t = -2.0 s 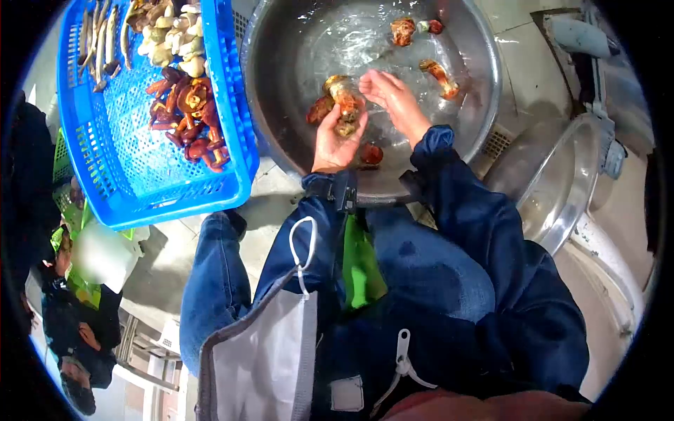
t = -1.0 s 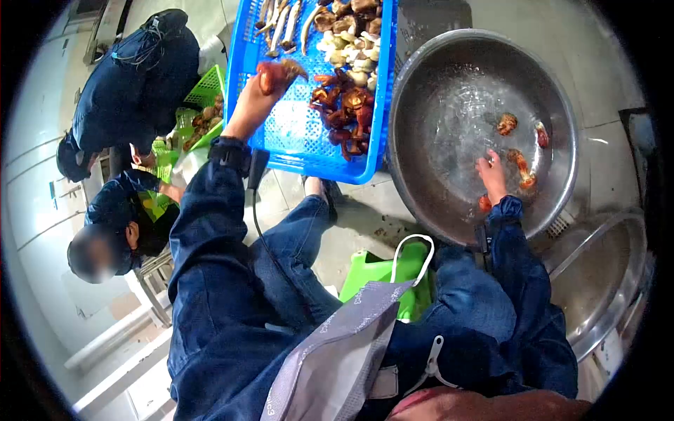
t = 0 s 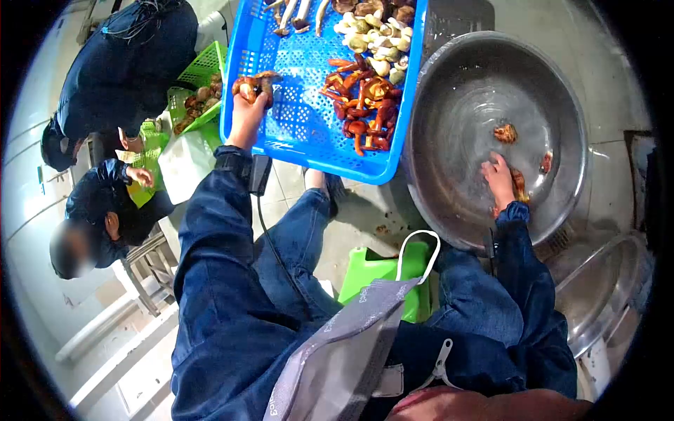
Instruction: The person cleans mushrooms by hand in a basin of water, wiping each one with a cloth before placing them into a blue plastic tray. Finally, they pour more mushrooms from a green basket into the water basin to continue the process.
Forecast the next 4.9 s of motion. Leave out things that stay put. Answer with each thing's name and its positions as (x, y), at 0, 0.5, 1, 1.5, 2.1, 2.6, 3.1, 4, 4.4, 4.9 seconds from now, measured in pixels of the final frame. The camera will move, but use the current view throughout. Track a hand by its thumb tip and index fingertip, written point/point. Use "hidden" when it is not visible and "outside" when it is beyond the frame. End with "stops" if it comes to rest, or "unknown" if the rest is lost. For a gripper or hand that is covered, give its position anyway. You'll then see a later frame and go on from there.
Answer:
brown mushroom with thick stem: (263, 82) (269, 100) stops
red-capped mushroom with orange stem: (246, 89) (265, 108) (274, 116) (284, 125) stops
orange-capped mushroom with long stem: (519, 186) hidden hidden hidden hidden (469, 191) (494, 146) (441, 157) (463, 168) (455, 155)
small dark red mushroom: (547, 162) (547, 162) (547, 162) (547, 162) (547, 162) (547, 162) (547, 162) (547, 162) (498, 159) (498, 141)
left hand: (265, 93)/(259, 88) (257, 108)/(256, 117) (288, 86)/(271, 60) (298, 76)/(293, 53) (463, 178)/(456, 166) (467, 178)/(463, 185) (487, 157)/(493, 165) (456, 154)/(452, 158) (479, 170)/(479, 168) (475, 160)/(476, 153)
right hand: (487, 163)/(492, 153) (491, 158)/(491, 151) (499, 153)/(497, 145) (487, 167)/(496, 152) (478, 178)/(477, 176) (488, 161)/(485, 162) (486, 142)/(484, 129) (488, 165)/(494, 157) (500, 152)/(490, 151) (486, 153)/(485, 144)

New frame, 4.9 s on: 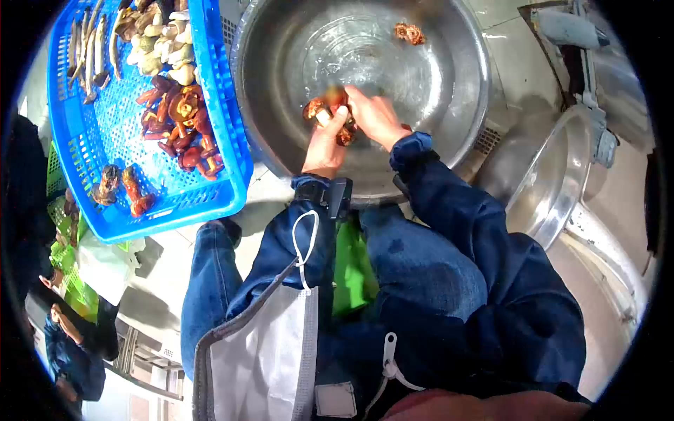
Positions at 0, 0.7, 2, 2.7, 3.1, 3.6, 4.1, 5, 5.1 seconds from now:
orange-capped mushroom with long stem: (321, 114) (322, 113) (320, 113) (304, 119) (319, 106) (335, 94) (226, 123) (114, 201) (117, 200)
small dark red mushroom: (336, 99) (343, 100) (329, 95) (307, 98) (331, 85) (366, 76) (152, 290) (95, 298) (95, 298)
small round red mushroom: hidden (370, 100) (328, 72) (346, 85) (359, 95) (386, 131) hidden hidden hidden
stubby mottled red-brown mushroom: (410, 34) (410, 34) (342, 109) (319, 118) (351, 126) (392, 121) outside hidden hidden
left hand: (344, 110)/(342, 101) (350, 113)/(345, 103) (323, 101)/(340, 93) (316, 107)/(322, 101) (327, 96)/(346, 85) (360, 92)/(373, 79) (242, 126)/(270, 78) (126, 215)/(110, 195) (124, 223)/(107, 204)
right hand: (354, 95)/(350, 85) (372, 81)/(359, 83) (352, 77)/(342, 75) (325, 90)/(318, 86) (369, 69)/(345, 66) (395, 61)/(373, 57) (419, 70)/(371, 52) (372, 135)/(361, 113) (376, 140)/(368, 114)

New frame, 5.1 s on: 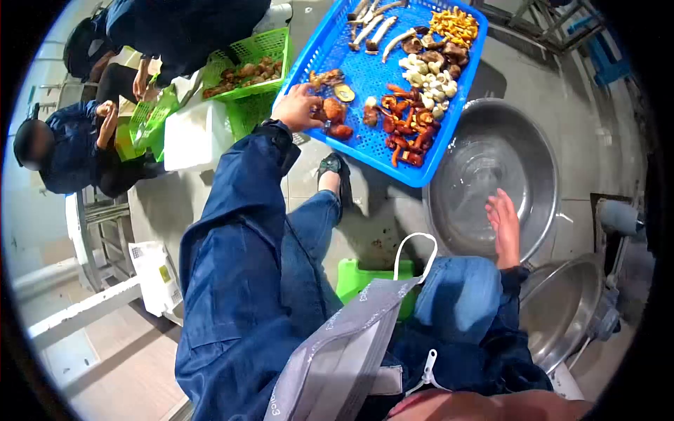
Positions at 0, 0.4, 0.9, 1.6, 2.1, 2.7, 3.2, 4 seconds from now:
red-capped mushroom with orange stem: (338, 129) (338, 129) (338, 129) (338, 129) (348, 121) (359, 111) (326, 125) (326, 125)
left hand: (319, 124)/(321, 103) (370, 107)/(378, 87) (361, 103)/(367, 86) (361, 109)/(364, 86) (362, 136)/(368, 124) (362, 112)/(369, 103) (327, 104)/(326, 97) (353, 99)/(357, 92)
right hand: (503, 200)/(499, 191) (505, 218)/(506, 207) (493, 218)/(493, 209) (491, 217)/(490, 208) (489, 217)/(487, 209) stops

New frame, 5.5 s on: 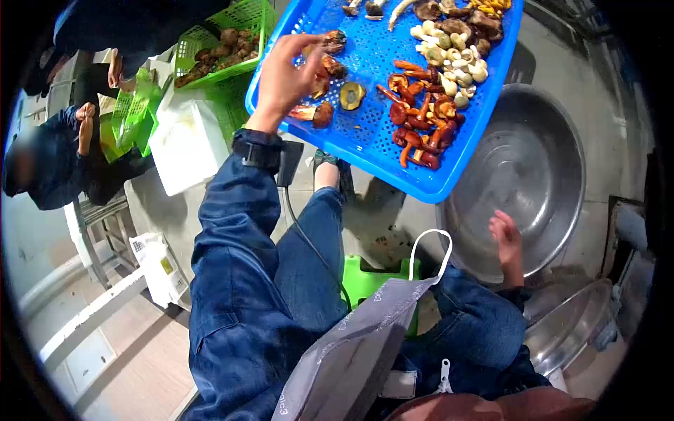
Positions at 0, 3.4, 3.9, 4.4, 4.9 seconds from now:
green plastic basket: (221, 46) (213, 50) (190, 55) (142, 144) hidden
pile of brown and yellow mushrooms: (221, 56) (228, 54) (208, 58) (183, 123) (241, 281)
left hand: (317, 55)/(314, 40) (239, 58)/(246, 58) (205, 72)/(215, 67) (160, 193)/(170, 170) outside

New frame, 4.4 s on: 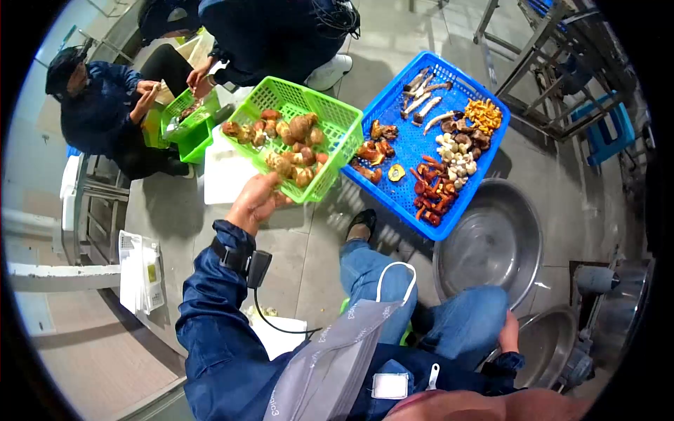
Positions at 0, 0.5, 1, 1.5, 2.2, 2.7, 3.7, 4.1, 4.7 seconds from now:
green plastic basket: (295, 137) (495, 322) outside outside outside (570, 404) (260, 133) (287, 108) (291, 110)
pile of brown and yellow mushrooms: (284, 144) (393, 183) (514, 339) (509, 389) (517, 364) stops
left hand: (280, 177)/(286, 168) (392, 356)/(413, 315) (516, 397)/(516, 388) (552, 356)/(558, 330) (507, 326)/(511, 284) (524, 402)/(531, 362) (270, 145)/(277, 145) (311, 134)/(297, 126) (308, 130)/(308, 134)
right hand: (502, 317)/(504, 308) (565, 367)/(571, 319) outside/(540, 413) outside outside outside/(550, 420) (544, 331)/(564, 313) (536, 308)/(553, 292) (536, 304)/(551, 288)

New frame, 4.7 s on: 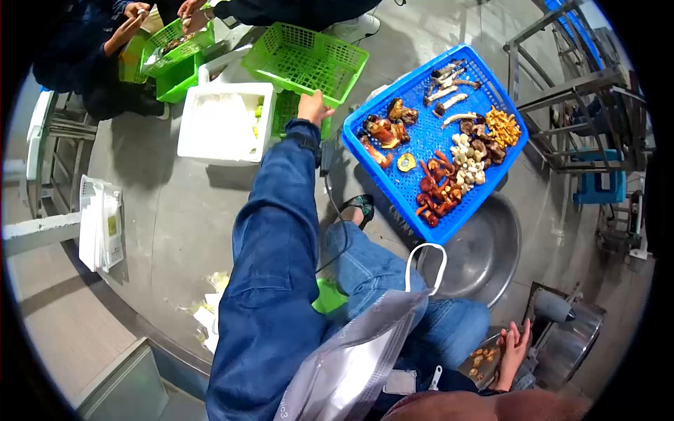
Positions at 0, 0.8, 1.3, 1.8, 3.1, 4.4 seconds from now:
green plastic basket: (306, 63) (312, 80) stops
left hand: (320, 91)/(317, 94) (360, 348)/(369, 335) outside (517, 395)/(516, 393) (479, 406)/(480, 404) (460, 403)/(461, 396)
right hand: (514, 331)/(528, 319) (461, 415)/(469, 406) outside outside outside (426, 400)/(428, 396)

